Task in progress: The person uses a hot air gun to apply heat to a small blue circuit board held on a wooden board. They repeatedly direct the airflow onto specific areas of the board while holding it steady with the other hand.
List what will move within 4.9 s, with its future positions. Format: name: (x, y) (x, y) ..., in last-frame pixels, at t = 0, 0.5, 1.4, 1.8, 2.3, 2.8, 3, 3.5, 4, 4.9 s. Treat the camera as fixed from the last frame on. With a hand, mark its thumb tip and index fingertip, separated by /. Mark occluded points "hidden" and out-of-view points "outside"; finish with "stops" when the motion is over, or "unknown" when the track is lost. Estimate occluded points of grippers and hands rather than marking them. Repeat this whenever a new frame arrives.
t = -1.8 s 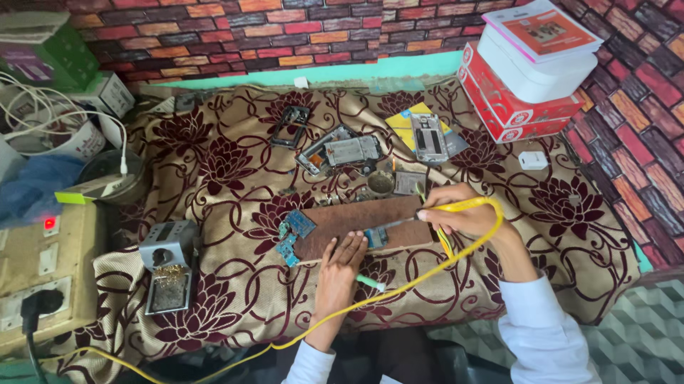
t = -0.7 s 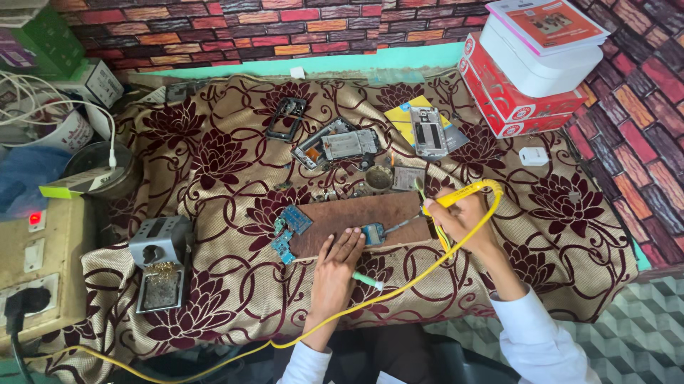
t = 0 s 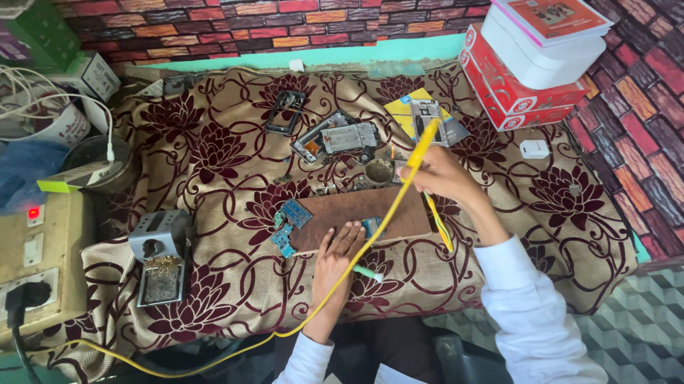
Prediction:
yellow soldering iron: (415, 160) (390, 168) (389, 165) (389, 166) (383, 176) (387, 168) (383, 174) (390, 166) (394, 170) (397, 169)
right hand: (401, 174)/(411, 181) (381, 185)/(391, 185) (380, 176)/(391, 181) (381, 178)/(390, 182) (375, 189)/(381, 189) (378, 179)/(384, 181) (373, 186)/(382, 185) (380, 174)/(386, 181) (385, 181)/(389, 185) (387, 178)/(386, 179)

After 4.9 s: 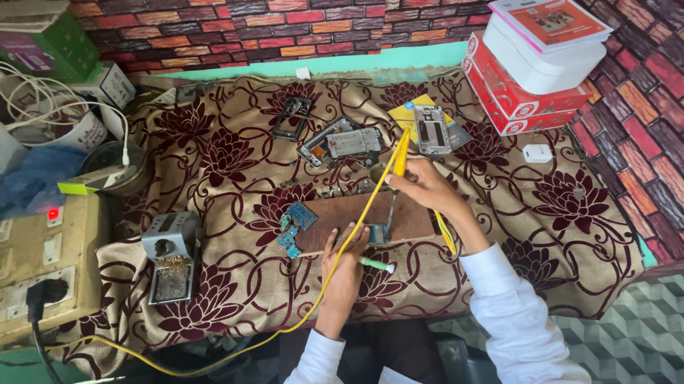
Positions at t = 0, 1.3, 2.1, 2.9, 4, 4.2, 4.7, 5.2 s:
yellow soldering iron: (399, 172) (392, 179) (409, 175) (408, 179) (414, 180) (434, 201) (448, 213) (451, 280)
right hand: (388, 181)/(388, 182) (385, 189)/(387, 189) (400, 183)/(399, 167) (398, 187)/(399, 181) (403, 190)/(404, 188) (420, 204)/(429, 208) (437, 213)/(440, 216) (439, 273)/(448, 271)

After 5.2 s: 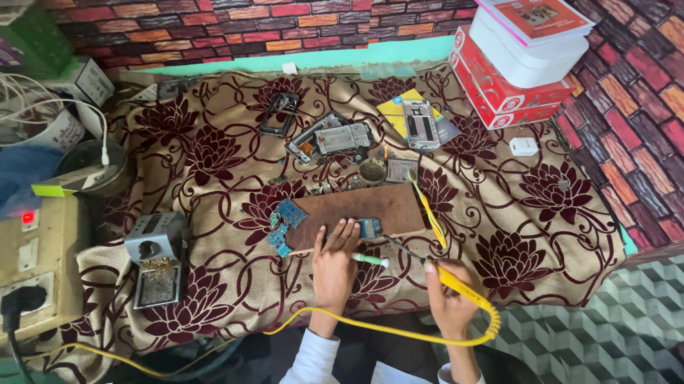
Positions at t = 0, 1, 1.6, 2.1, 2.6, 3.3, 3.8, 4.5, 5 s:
yellow soldering iron: (441, 273) (425, 280) (422, 285) (420, 292) (419, 294) (416, 298) (398, 303) (407, 305) (391, 306)
right hand: (430, 266)/(439, 264) (414, 270)/(422, 270) (411, 274)/(422, 274) (408, 281)/(418, 288) (406, 283)/(418, 289) (404, 284)/(415, 294) (387, 294)/(398, 296) (396, 291)/(405, 297) (382, 297)/(392, 298)

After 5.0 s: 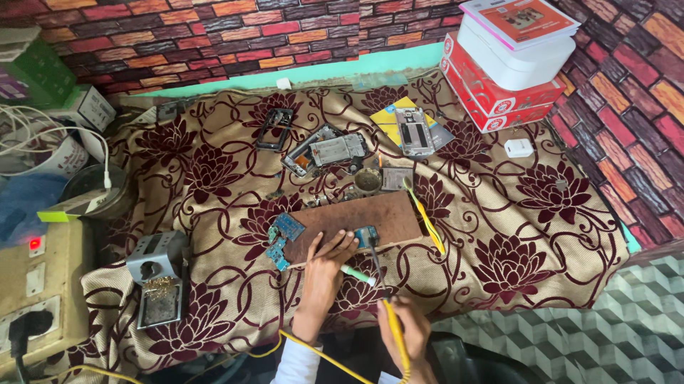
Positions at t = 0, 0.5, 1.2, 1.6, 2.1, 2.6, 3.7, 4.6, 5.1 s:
yellow soldering iron: (390, 314) (403, 317) (401, 314) (403, 313) (397, 316) (408, 313) (409, 311) (404, 306) (400, 304)
long blue circuit board with metal shield: (361, 238) (360, 238) (361, 237) (362, 237) (362, 238) (362, 236) (359, 237) (363, 258) (366, 261)
green screwdriver with white cap: (356, 274) (357, 274) (357, 275) (356, 274) (356, 276) (357, 276) (358, 276) (353, 295) (332, 290)
left hand: (336, 263)/(356, 240) (336, 265)/(354, 238) (335, 266)/(354, 239) (336, 264)/(355, 238) (337, 266)/(356, 240) (337, 267)/(356, 240) (347, 265)/(354, 238) (355, 268)/(354, 262) (330, 256)/(334, 267)
right hand: (381, 305)/(391, 305) (393, 307)/(405, 309) (391, 304)/(403, 305) (392, 303)/(402, 306) (386, 305)/(395, 311) (396, 297)/(404, 308) (397, 300)/(405, 303) (391, 296)/(401, 300) (388, 295)/(397, 301)

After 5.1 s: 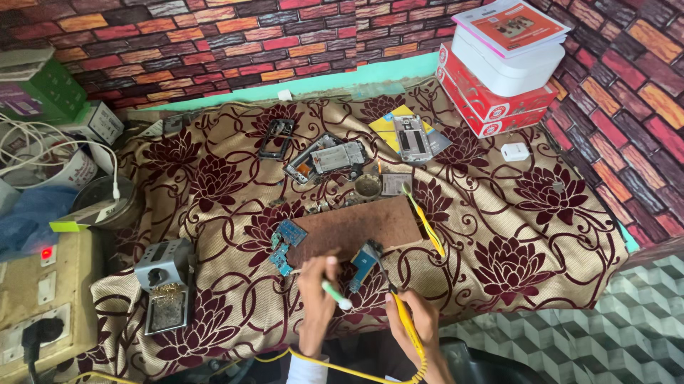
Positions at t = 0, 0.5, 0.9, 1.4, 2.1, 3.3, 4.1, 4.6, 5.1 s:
yellow soldering iron: (400, 305) (398, 302) (402, 300) (410, 299) (426, 304) (433, 292) (429, 288) (422, 290) (416, 290)
green screwdriver with white cap: (333, 293) (323, 237) (332, 237) (332, 253) stops
left hand: (331, 260)/(335, 270) (326, 239)/(338, 246) (326, 231)/(332, 227) (318, 245)/(339, 259) (324, 247)/(338, 261) stops
right hand: (388, 296)/(397, 302) (386, 293)/(396, 300) (389, 290)/(395, 297) (397, 289)/(401, 295) (412, 289)/(418, 299) (417, 276)/(425, 289) (415, 277)/(422, 283) (408, 277)/(413, 283) (400, 277)/(408, 284)

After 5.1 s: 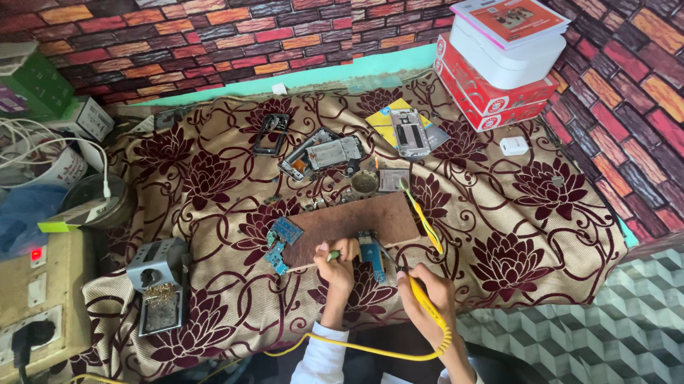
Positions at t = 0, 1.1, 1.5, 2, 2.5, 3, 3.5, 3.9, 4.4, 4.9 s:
yellow soldering iron: (416, 289) (424, 289) (422, 290) (424, 294) (413, 306) (405, 306) (402, 305) (400, 306) stops
long blue circuit board with metal shield: (371, 256) (371, 256) (369, 253) (352, 243) (349, 246) (347, 241) (351, 241) stops
green screwdriver with white cap: (333, 255) (328, 257) (375, 266) (352, 271) (342, 271) (340, 271) (346, 273) stops
left hand: (323, 245)/(333, 259) (314, 251)/(336, 263) (390, 268)/(362, 260) (334, 274)/(339, 249) (342, 269)/(335, 246) (334, 275)/(336, 245) (333, 275)/(340, 235) (336, 267)/(342, 234) stops
right hand: (399, 276)/(407, 283) (410, 274)/(415, 284) (407, 274)/(414, 283) (409, 276)/(415, 288) (400, 292)/(407, 297) (394, 292)/(402, 301) (390, 290)/(400, 304) (388, 292)/(399, 308) stops

